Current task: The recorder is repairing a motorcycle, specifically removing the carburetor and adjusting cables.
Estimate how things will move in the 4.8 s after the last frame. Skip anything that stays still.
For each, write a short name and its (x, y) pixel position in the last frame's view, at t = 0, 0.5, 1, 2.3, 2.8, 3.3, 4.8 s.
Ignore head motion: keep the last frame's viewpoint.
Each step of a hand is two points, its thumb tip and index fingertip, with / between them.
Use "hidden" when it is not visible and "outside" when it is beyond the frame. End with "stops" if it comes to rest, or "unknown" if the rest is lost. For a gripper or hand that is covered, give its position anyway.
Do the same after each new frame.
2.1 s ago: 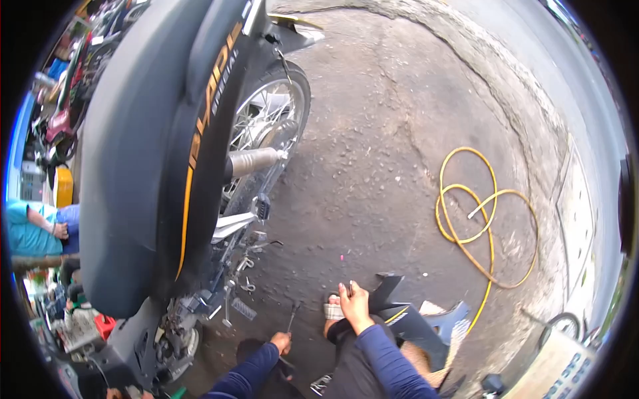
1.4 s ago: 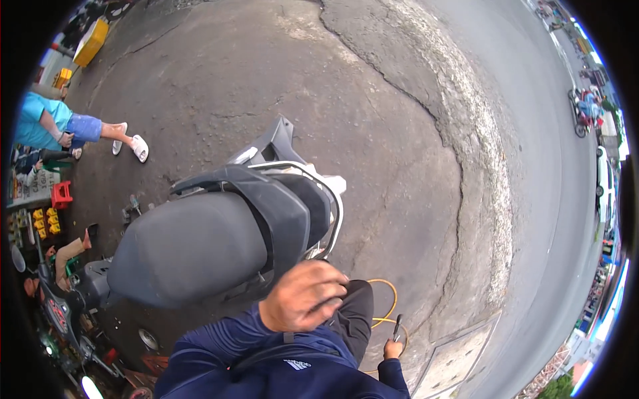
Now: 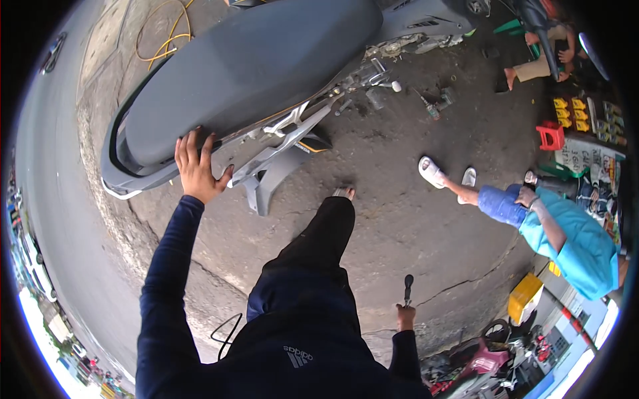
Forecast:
long screwdriver with dark handle: (407, 296) (475, 169) (449, 84) (422, 86) (426, 76) stops
small silver wrench: hidden hidden hidden hidden (424, 56) (411, 45) (413, 46)
left hand: (227, 167)/(216, 135) (401, 150)/(393, 148) (451, 133)/(447, 131) (472, 80)/(467, 77) (419, 54)/(416, 51) (404, 41)/(396, 36) (402, 43)/(395, 36)
right hand: (396, 303)/(399, 311) (480, 174)/(484, 172) (456, 86)/(457, 83) (430, 86)/(432, 85) (421, 58)/(418, 56) (410, 47)/(408, 44) (416, 52)/(413, 47)

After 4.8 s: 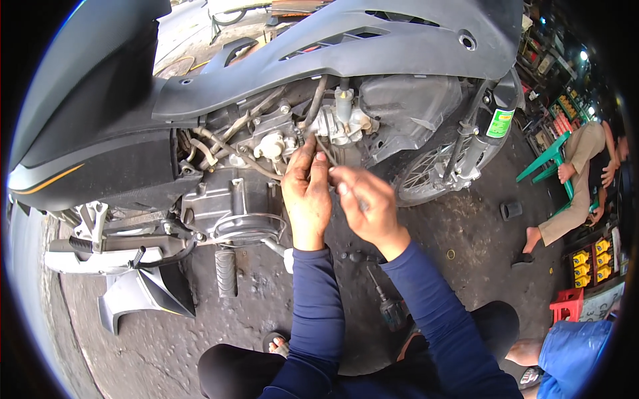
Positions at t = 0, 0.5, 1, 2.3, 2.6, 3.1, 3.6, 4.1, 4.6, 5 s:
small silver wrench: (327, 156) (332, 173) (318, 166) (317, 148) (323, 165) (334, 195) (348, 285) stops
left hand: (319, 156)/(313, 137) (317, 157)/(311, 135) (318, 160)/(313, 139) (304, 165)/(300, 139) (316, 166)/(311, 135) (293, 159)/(296, 150) (301, 131)/(311, 145) (294, 129)/(300, 144) (286, 128)/(291, 146) (292, 132)/(300, 141)
right hand: (344, 182)/(338, 165) (343, 182)/(342, 166) (342, 202)/(339, 189) (334, 144)/(333, 140) (349, 199)/(342, 192) (351, 173)/(352, 178) (341, 198)/(343, 170) (319, 164)/(323, 140) (355, 163)/(364, 166) (347, 177)/(353, 179)

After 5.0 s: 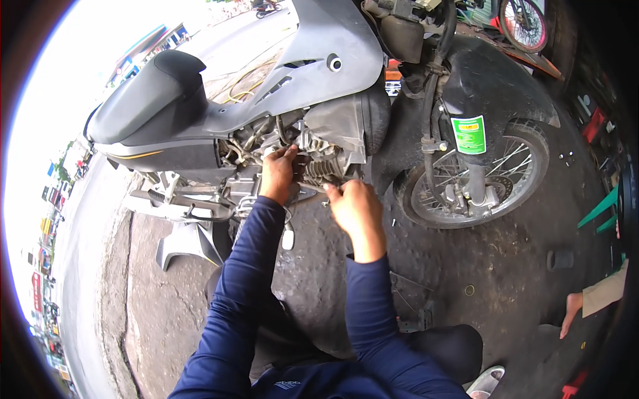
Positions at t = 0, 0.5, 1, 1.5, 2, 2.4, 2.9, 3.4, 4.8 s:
left hand: (297, 144)/(303, 151) (299, 141)/(299, 147) (299, 141)/(302, 148) (289, 145)/(289, 151) (296, 142)/(296, 147) (298, 139)/(302, 148) (297, 142)/(299, 151) (300, 142)/(303, 151) (300, 144)/(296, 153)
right hand: (332, 182)/(344, 186) (314, 168)/(338, 150) (309, 171)/(338, 150) (294, 172)/(324, 149) (308, 177)/(336, 148) stops

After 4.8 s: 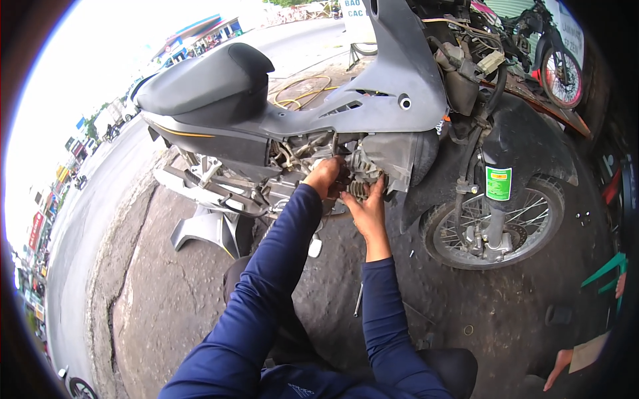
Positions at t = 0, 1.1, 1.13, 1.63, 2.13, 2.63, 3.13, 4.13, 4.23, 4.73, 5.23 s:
long screwdriver with dark handle: (417, 312) (417, 312) (417, 312) (417, 312) (417, 312) (417, 312) (418, 302) (419, 285) (413, 292) (366, 239) (325, 215)
left hand: (346, 162)/(341, 169) (348, 159)/(349, 173) (347, 158)/(348, 173) (347, 157)/(346, 170) (348, 159)/(348, 171) (343, 156)/(342, 168) (359, 233)/(359, 228) (371, 178)/(372, 173) (374, 172)/(378, 171) (374, 161)/(388, 169) (376, 164)/(387, 168)
right hand: (345, 193)/(382, 173) (345, 192)/(381, 172) (344, 192)/(381, 172) (345, 192)/(383, 171) (349, 194)/(380, 169) (348, 194)/(379, 169) (360, 208)/(372, 194) (431, 301)/(439, 284) (434, 327)/(439, 321) (379, 280)/(373, 271) (314, 227)/(314, 232)

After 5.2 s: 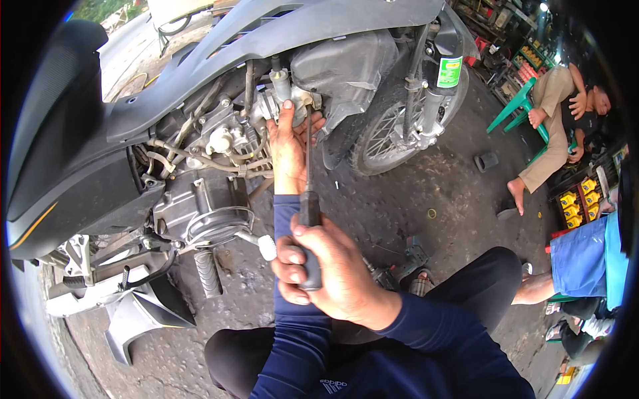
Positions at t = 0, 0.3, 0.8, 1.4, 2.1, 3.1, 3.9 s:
long screwdriver with dark handle: (310, 195) (291, 192) (340, 299) stops
silver carburetor: (284, 102) (288, 102) (288, 102) (291, 107) (302, 117) (327, 127) (329, 141)
left hand: (290, 104)/(295, 106) (289, 107)/(290, 108) (298, 105)/(290, 109) (296, 116)/(301, 117) (328, 141)/(298, 131) (269, 128)/(273, 119) (321, 29)/(314, 63)
right hand: (297, 223)/(299, 229) (271, 234)/(274, 236) (344, 277)/(355, 261) (343, 125)/(359, 131) (312, 135)/(334, 119) (342, 116)/(311, 123) (326, 103)/(289, 139)

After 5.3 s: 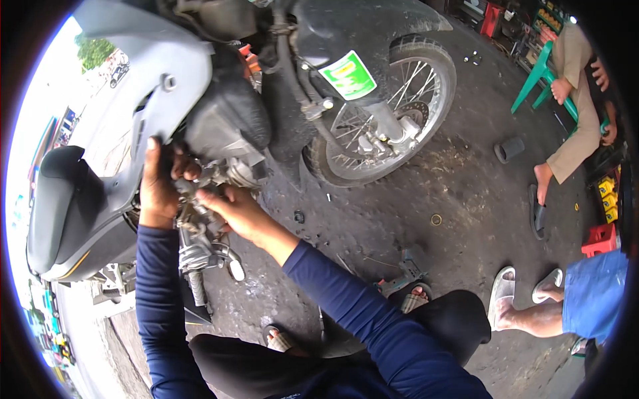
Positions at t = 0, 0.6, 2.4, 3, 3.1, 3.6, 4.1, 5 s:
left hand: (148, 138)/(181, 150) (169, 221)/(162, 209) outside outside/(482, 1) outside/(492, 3) outside (514, 12)/(517, 16) unknown
right hand: (203, 193)/(204, 194) (378, 235)/(378, 246) (504, 17)/(505, 17) outside outside outside outside outside

